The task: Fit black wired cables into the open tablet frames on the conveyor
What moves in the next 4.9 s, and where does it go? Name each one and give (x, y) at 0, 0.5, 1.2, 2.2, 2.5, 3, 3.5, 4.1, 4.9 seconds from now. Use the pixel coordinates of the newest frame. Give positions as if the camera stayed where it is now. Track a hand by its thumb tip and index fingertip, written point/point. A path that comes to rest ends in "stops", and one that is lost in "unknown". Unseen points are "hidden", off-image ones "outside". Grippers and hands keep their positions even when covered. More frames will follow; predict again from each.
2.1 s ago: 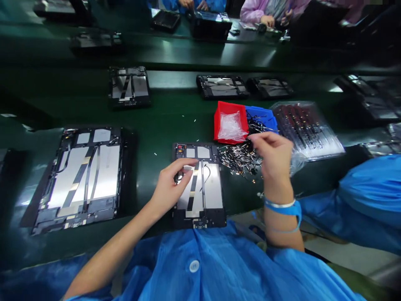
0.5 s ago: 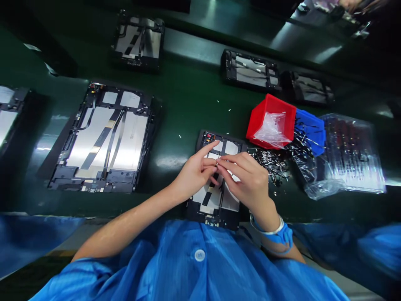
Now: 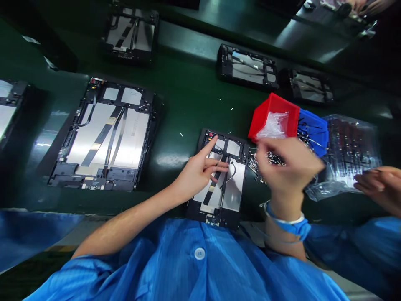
open tablet frame on black foam pad: (249, 68) (249, 68) hidden (238, 126) (225, 195) (219, 186) stops
thin black cable: (232, 170) (224, 166) (249, 159) (319, 143) (267, 178) (202, 182) (200, 182) (202, 181) (203, 179)
left hand: (217, 169)/(214, 135) (223, 176)/(221, 143) unknown
right hand: (262, 142)/(254, 142) (228, 161)/(222, 164) (261, 155)/(250, 153) (303, 146)/(312, 143) (273, 166)/(282, 165) (204, 178)/(208, 174) (203, 175)/(204, 176) (206, 172)/(208, 174) (207, 170)/(207, 173)

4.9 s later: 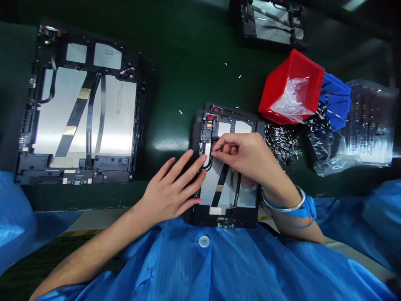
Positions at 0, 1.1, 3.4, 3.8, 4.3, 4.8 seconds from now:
open tablet frame on black foam pad: (229, 167) (229, 167) outside outside stops
open tablet frame on black foam pad: (271, 21) (271, 21) (271, 21) outside outside hidden
thin black cable: (209, 163) (211, 152) hidden hidden hidden hidden
left hand: (203, 199)/(205, 174) (206, 199)/(212, 174) outside outside outside unknown
right hand: (214, 153)/(214, 156) (213, 147)/(214, 149) (269, 140)/(258, 143) (247, 158)/(244, 165) (293, 161)/(284, 168) (299, 160)/(290, 162)

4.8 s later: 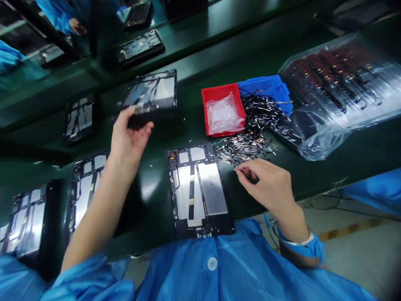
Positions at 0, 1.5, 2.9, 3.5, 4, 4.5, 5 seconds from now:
thin black cable: hidden (171, 188) (166, 177) (167, 176) (162, 179) (165, 182) (163, 202)
right hand: (243, 168)/(239, 173) (172, 186)/(171, 188) (204, 139)/(200, 137) (199, 142)/(201, 147) (204, 133)/(206, 131) (211, 155)/(206, 149) (164, 190)/(157, 193)

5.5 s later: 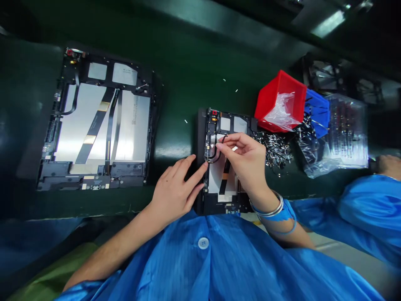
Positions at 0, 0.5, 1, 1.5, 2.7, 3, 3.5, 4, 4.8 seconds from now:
open tablet frame on black foam pad: (230, 163) (230, 163) (230, 163) (230, 163) (230, 163) (230, 163) (230, 163) (230, 163) (225, 148)
thin black cable: (216, 156) (215, 155) (217, 153) (216, 152) (218, 146) (218, 146) (217, 141) (217, 140) (212, 135)
left hand: (201, 182)/(205, 164) (203, 181)/(206, 162) (211, 184)/(212, 161) (213, 182)/(215, 162) (215, 179)/(219, 162) (216, 179)/(218, 162) (217, 180)/(218, 161) (219, 179)/(220, 158) (196, 190)/(192, 158)
right hand: (216, 144)/(219, 141) (216, 146)/(219, 141) (217, 143)/(217, 144) (214, 144)/(214, 142) (231, 155)/(216, 152) (231, 153)/(217, 149) (218, 136)/(219, 137) (228, 139)/(220, 133) (265, 166)/(252, 149)

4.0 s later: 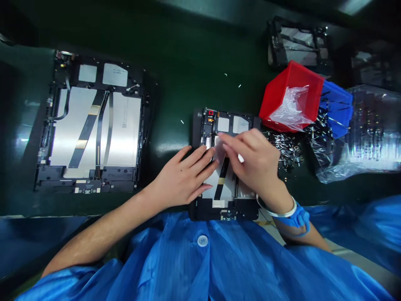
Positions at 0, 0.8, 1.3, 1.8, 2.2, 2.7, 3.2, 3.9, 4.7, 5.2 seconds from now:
open tablet frame on black foam pad: (227, 165) (220, 152) (187, 6) outside stops
thin black cable: (213, 142) (203, 139) hidden hidden hidden hidden hidden hidden hidden hidden
thin black cable: hidden hidden hidden hidden (314, 129) (349, 144) (249, 142) (246, 145) (244, 130) (245, 139)
left hand: (213, 185)/(216, 161) (185, 197)/(182, 163) (170, 10)/(162, 4) outside (247, 103)/(250, 91) (250, 158)/(258, 152) (258, 156)/(245, 170) (250, 147)/(246, 158) (238, 143)/(241, 139) (234, 150)/(244, 140)
right hand: (224, 142)/(216, 135) (263, 173)/(252, 153) (277, 157)/(268, 159) (338, 147)/(325, 146) (320, 129)/(319, 129) (353, 141)/(352, 143) (280, 141)/(257, 135) (252, 136)/(252, 136) (308, 113)/(292, 111) (254, 137)/(244, 141)

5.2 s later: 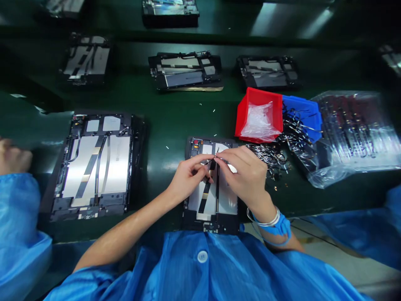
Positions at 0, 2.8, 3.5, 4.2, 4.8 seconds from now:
stack of open tablet frames with foam pads: (185, 71) hidden (227, 66) (73, 146) (97, 163)
thin black cable: (214, 158) (253, 166) (253, 171) (234, 166) (218, 169)
right hand: (219, 157)/(213, 160) (251, 156)/(248, 162) (250, 159)/(249, 164) (243, 162)/(241, 165) (220, 165)/(223, 161)

